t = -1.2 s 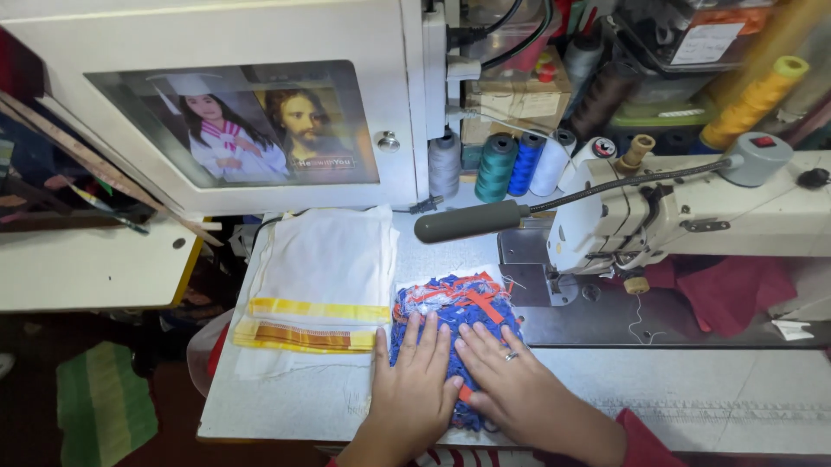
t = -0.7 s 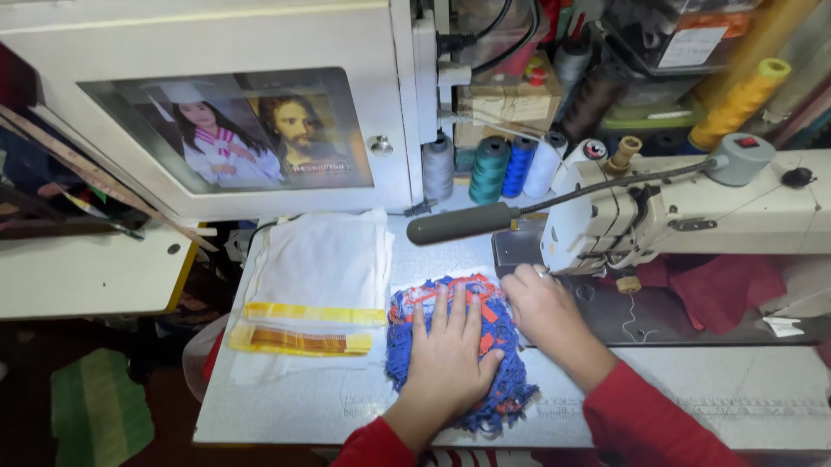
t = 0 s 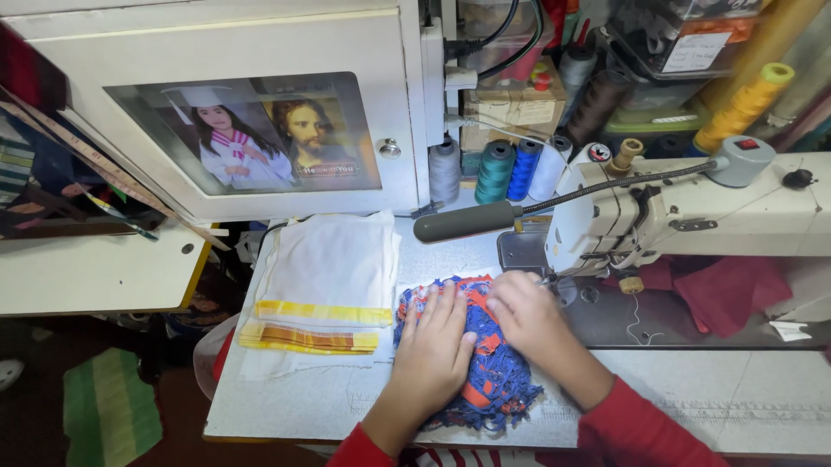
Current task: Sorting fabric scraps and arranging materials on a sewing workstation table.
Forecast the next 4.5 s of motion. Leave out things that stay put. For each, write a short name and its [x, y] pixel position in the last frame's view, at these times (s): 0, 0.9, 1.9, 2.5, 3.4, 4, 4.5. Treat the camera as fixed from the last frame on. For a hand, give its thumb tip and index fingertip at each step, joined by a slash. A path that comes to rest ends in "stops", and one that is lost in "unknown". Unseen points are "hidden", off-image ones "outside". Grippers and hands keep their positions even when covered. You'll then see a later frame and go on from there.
left hand: [473, 336]/[466, 295] [492, 340]/[490, 286] [514, 349]/[504, 296] [512, 359]/[502, 307] [348, 330]/[352, 307] [306, 322]/[315, 313] [301, 348]/[300, 340]
right hand: [493, 300]/[493, 303] outside outside [497, 412]/[510, 371] [468, 345]/[458, 308] [376, 325]/[358, 287] [348, 330]/[337, 320]

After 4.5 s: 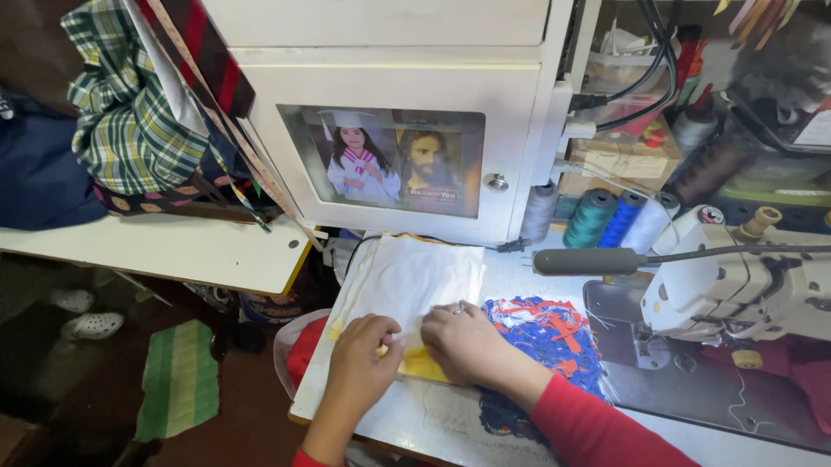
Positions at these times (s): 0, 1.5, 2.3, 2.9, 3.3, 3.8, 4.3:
yellow striped fabric piece with white back: [413, 296] hidden [531, 374] [533, 371] [534, 368] stops
left hand: [401, 349]/[400, 342] [501, 458]/[494, 450] [485, 289]/[482, 287] [543, 354]/[523, 307] [540, 357]/[526, 310] [539, 390]/[535, 339] [549, 407]/[513, 342]

